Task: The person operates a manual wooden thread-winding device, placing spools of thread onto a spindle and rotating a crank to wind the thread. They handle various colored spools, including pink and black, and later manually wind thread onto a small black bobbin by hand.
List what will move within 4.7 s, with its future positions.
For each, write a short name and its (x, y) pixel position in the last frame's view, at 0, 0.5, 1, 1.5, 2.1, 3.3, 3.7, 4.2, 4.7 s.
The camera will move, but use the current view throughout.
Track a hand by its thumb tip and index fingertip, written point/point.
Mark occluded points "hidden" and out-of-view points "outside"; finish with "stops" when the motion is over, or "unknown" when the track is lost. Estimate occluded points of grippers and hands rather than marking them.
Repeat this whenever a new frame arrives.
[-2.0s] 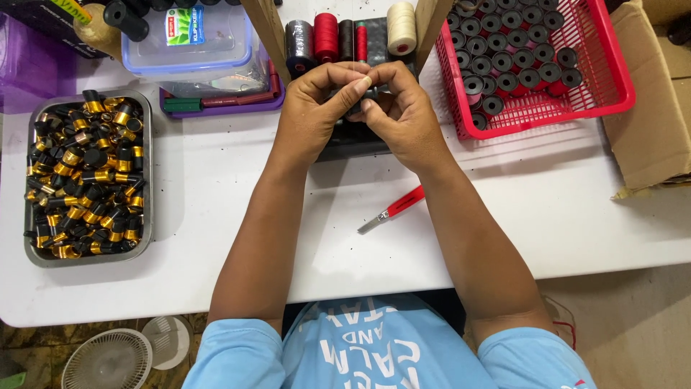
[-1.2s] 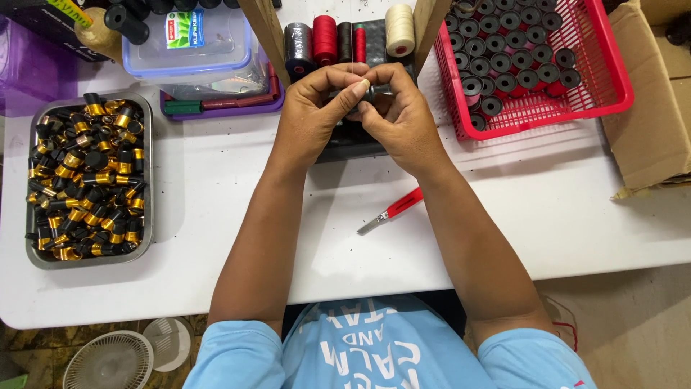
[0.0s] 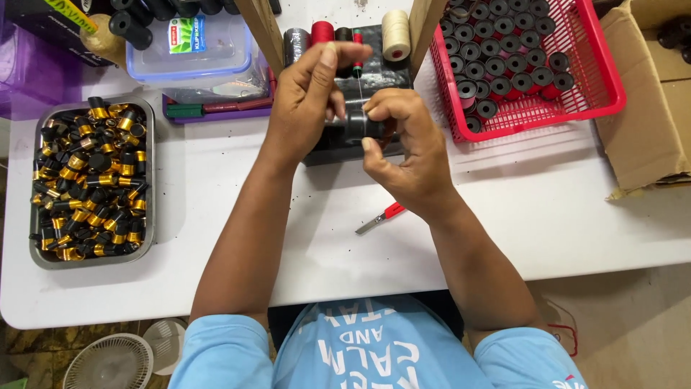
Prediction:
small black bobbin: (363, 125) (399, 90) (381, 99) (355, 125) (334, 142) (380, 96) (367, 105) (374, 99) (377, 93)
left hand: (331, 53)/(364, 54) (379, 144)/(383, 127) (370, 148)/(369, 143) (334, 119)/(333, 119) (322, 113)/(322, 115) (375, 143)/(371, 137) (357, 134)/(355, 133) (354, 137)/(352, 139) (358, 137)/(357, 138)
right hand: (368, 142)/(376, 117) (401, 101)/(410, 79) (383, 106)/(389, 88) (354, 137)/(359, 117) (336, 155)/(334, 137) (384, 104)/(391, 87) (370, 113)/(376, 97) (375, 106)/(383, 92) (382, 99)/(390, 87)

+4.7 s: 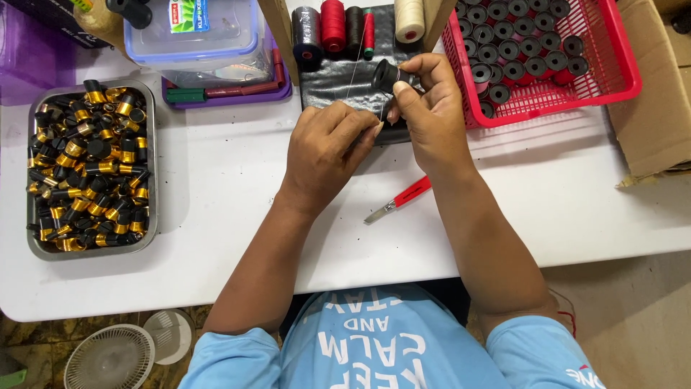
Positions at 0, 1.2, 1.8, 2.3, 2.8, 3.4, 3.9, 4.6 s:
small black bobbin: (392, 78) (346, 133) (378, 99) (389, 84) (375, 96) (367, 112) (362, 111) (375, 113)
left hand: (374, 124)/(372, 125) (340, 104)/(339, 101) (357, 114)/(358, 111) (376, 121)/(375, 118) (368, 118)/(365, 119) (358, 107)/(354, 108) (350, 104)/(349, 108) (362, 110)/(360, 117)
right hand: (397, 85)/(406, 71) (354, 143)/(349, 122) (384, 112)/(390, 91) (392, 92)/(400, 77) (375, 104)/(382, 88) (367, 124)/(367, 102) (364, 125)/(362, 89) (357, 111)/(368, 80)

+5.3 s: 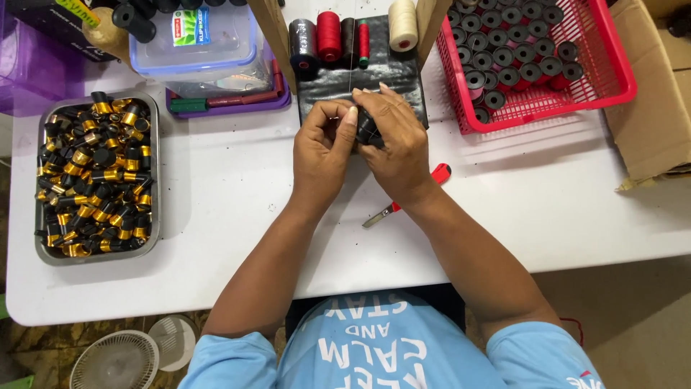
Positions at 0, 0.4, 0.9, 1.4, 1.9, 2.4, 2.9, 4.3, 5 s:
small black bobbin: (367, 128) (365, 126) (364, 122) (363, 111) (368, 133) (377, 152) (417, 129) (418, 96) (404, 104)
left hand: (354, 112)/(355, 120) (353, 112)/(354, 119) (358, 115)/(352, 121) (354, 115)/(350, 119) (361, 122)/(355, 123) (372, 127)/(353, 126) (352, 123)/(350, 109) (354, 134)/(349, 135) (358, 146)/(351, 149)
right hand: (346, 119)/(352, 94) (348, 120)/(351, 92) (374, 107)/(356, 90) (361, 123)/(351, 98) (366, 142)/(358, 117) (381, 166)/(368, 138) (440, 122)/(419, 113) (439, 86)/(428, 90) (418, 95)/(416, 95)

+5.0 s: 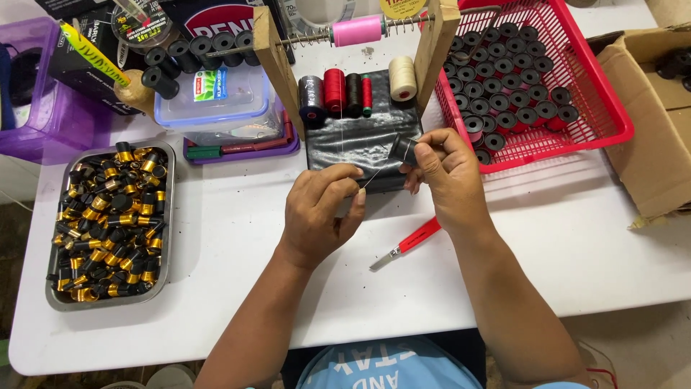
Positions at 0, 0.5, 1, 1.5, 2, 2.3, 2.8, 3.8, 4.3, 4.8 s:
small black bobbin: (407, 151) (384, 168) (368, 185) (369, 190) (405, 179) (432, 149) (435, 133) (398, 156) (373, 179) (365, 188)
left hand: (364, 192)/(357, 195) (353, 181)/(347, 181) (343, 171)/(337, 172) (346, 172)/(341, 172) (352, 177)/(353, 151) (360, 179)/(359, 157) (362, 180)/(364, 174) (354, 186)/(352, 188) (340, 178)/(341, 181) (337, 169)/(337, 170)
right hand: (420, 143)/(419, 143) (391, 166)/(396, 157) (375, 192)/(374, 171) (381, 198)/(374, 178) (420, 179)/(412, 159) (457, 149)/(442, 138) (458, 132)/(449, 130) (411, 149)/(413, 150) (383, 177)/(386, 166) (378, 196)/(375, 176)

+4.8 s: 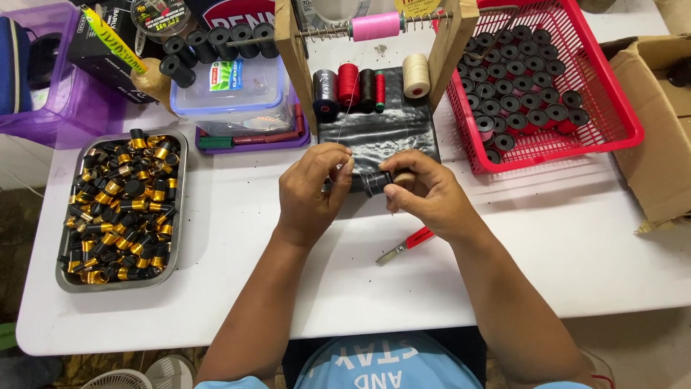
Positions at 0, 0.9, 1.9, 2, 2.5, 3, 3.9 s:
small black bobbin: (375, 183) (379, 184) (387, 183) (388, 182) (389, 183) (393, 179) (402, 179)
left hand: (350, 161)/(350, 162) (358, 165)/(358, 163) (354, 162)/(360, 148) (355, 162)/(361, 148) (355, 160)/(362, 148) (359, 164)/(361, 147) (367, 165)/(366, 143)
right hand: (388, 191)/(385, 171) (392, 189)/(389, 179) (400, 184)/(397, 174) (400, 184)/(396, 174) (403, 183)/(399, 173) (405, 181)/(401, 170) (416, 183)/(410, 171)

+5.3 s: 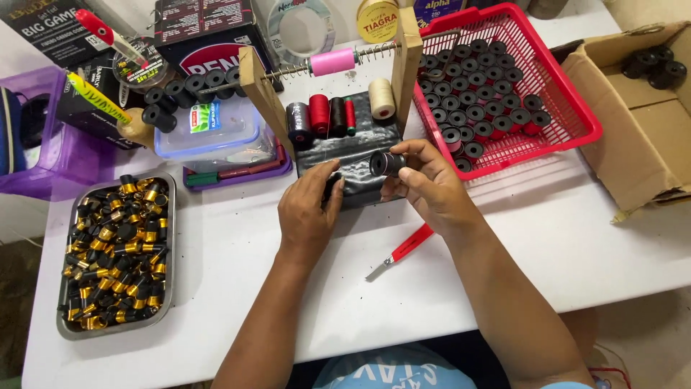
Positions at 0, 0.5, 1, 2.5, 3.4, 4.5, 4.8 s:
small black bobbin: (387, 163) (403, 146) (393, 156) (360, 199) (358, 203) stops
left hand: (341, 180)/(338, 162) (346, 190)/(348, 185) (350, 203)/(349, 203) (327, 186)/(327, 184) (333, 190)/(330, 188) (337, 192)/(332, 191) (339, 193)/(334, 192)
right hand: (403, 174)/(396, 150) (419, 152)/(412, 140) (406, 155)/(402, 148) (371, 203)/(363, 184) (372, 216)/(361, 195) stops

